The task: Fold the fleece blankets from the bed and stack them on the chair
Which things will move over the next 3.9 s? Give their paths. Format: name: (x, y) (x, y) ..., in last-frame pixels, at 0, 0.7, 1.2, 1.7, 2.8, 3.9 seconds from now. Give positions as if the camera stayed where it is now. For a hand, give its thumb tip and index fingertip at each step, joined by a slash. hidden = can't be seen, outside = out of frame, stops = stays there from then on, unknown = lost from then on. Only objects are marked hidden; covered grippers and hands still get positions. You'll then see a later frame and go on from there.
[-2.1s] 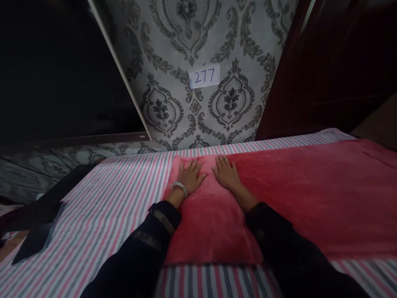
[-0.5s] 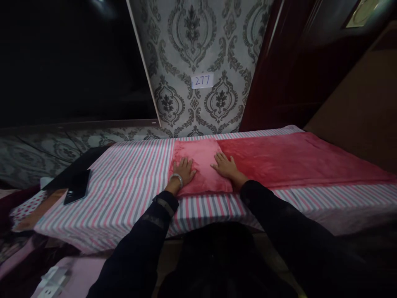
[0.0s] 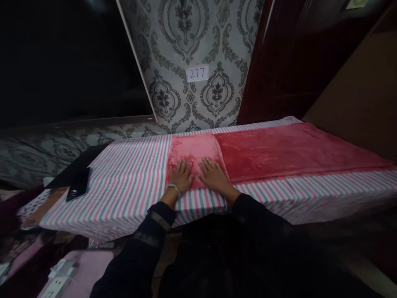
left hand: (192, 175)/(191, 164) (183, 165)/(180, 156) (185, 170)/(184, 160) (187, 152)/(186, 145) (188, 152)/(186, 146) (187, 150)/(184, 142)
right hand: (200, 175)/(199, 164) (204, 164)/(203, 154) (205, 167)/(203, 158) (191, 151)/(190, 145) (201, 141)/(204, 136) (203, 164)/(206, 151)

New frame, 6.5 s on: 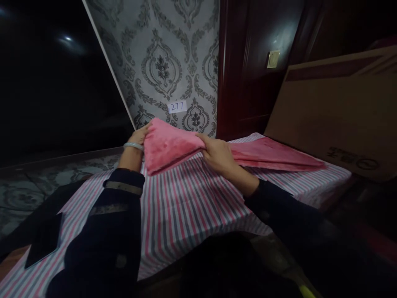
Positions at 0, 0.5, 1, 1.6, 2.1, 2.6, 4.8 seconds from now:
pink fleece blanket: (226, 152) (201, 191) (201, 185) stops
right hand: (204, 148)/(195, 134) (146, 249)/(141, 229) (171, 212)/(168, 203) (172, 215)/(164, 202) (156, 239)/(155, 218) (183, 216)/(177, 210) unknown

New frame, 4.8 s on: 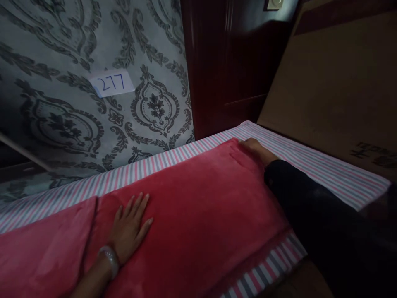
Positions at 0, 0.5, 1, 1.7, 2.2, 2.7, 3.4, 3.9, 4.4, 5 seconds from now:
pink fleece blanket: (158, 228) (158, 228) (158, 228) (143, 245) (120, 271) (120, 271) (112, 270) (104, 282) (109, 281) outside
left hand: (147, 217)/(147, 196) (148, 218)/(147, 199) (149, 213)/(148, 195) (158, 234)/(157, 203) (109, 227)/(119, 223) (124, 214)/(133, 210) (127, 221)/(127, 201) (121, 204)/(121, 201) (124, 199)/(118, 193) (151, 205)/(143, 190)

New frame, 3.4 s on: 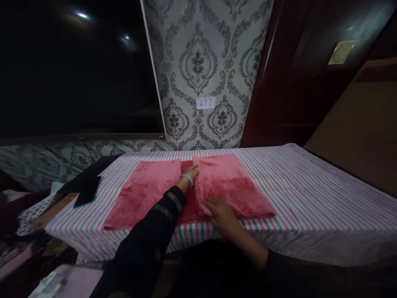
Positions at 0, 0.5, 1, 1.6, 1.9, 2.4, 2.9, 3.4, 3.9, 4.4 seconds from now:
left hand: (201, 171)/(199, 163) (197, 162)/(195, 162) (198, 161)/(194, 158) (210, 171)/(204, 163) (210, 170)/(204, 162) (201, 192)/(201, 181) (204, 214)/(201, 197) (204, 192)/(207, 184) (204, 222)/(208, 208) (197, 215)/(205, 208)
right hand: (212, 215)/(200, 200) (209, 220)/(196, 204) (228, 183)/(223, 176) (222, 165)/(222, 159) (223, 165)/(225, 159) (251, 195)/(246, 189) (250, 216)/(244, 206) (246, 200)/(240, 197) (246, 200)/(244, 190) (232, 187)/(234, 176)

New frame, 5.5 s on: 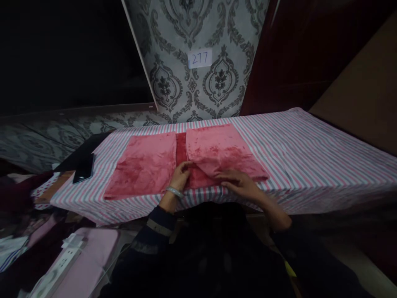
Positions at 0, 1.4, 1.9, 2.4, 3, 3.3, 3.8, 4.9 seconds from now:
left hand: (191, 173)/(194, 165) (188, 127)/(185, 129) (188, 123)/(187, 124) (195, 155)/(192, 143) (197, 181)/(200, 172) (197, 171)/(200, 164) (196, 160)/(199, 157) (193, 179)/(198, 174)
right hand: (220, 180)/(213, 177) (238, 163)/(233, 158) (236, 164)/(232, 160) (239, 175)/(233, 169) (233, 177)/(229, 171) (228, 176)/(224, 167) (238, 173)/(231, 166) (243, 172)/(235, 163)

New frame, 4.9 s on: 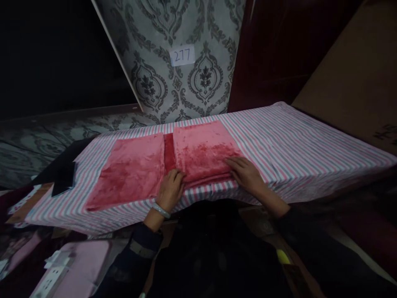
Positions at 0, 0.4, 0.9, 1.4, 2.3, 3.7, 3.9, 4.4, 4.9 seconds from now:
left hand: (182, 182)/(187, 175) (179, 183)/(186, 181) (174, 188)/(185, 181) (191, 139)/(186, 132) (199, 162)/(195, 149) (197, 150)/(191, 139) (197, 152)/(190, 141) (186, 142)/(183, 135) (188, 147)/(184, 139)
right hand: (231, 169)/(223, 161) (243, 168)/(233, 162) (189, 184)/(181, 173) (178, 195)/(170, 182) (206, 163)/(202, 155) (195, 151)/(193, 140) (208, 146)/(207, 137) (193, 135)/(191, 129) (210, 130)/(210, 125)

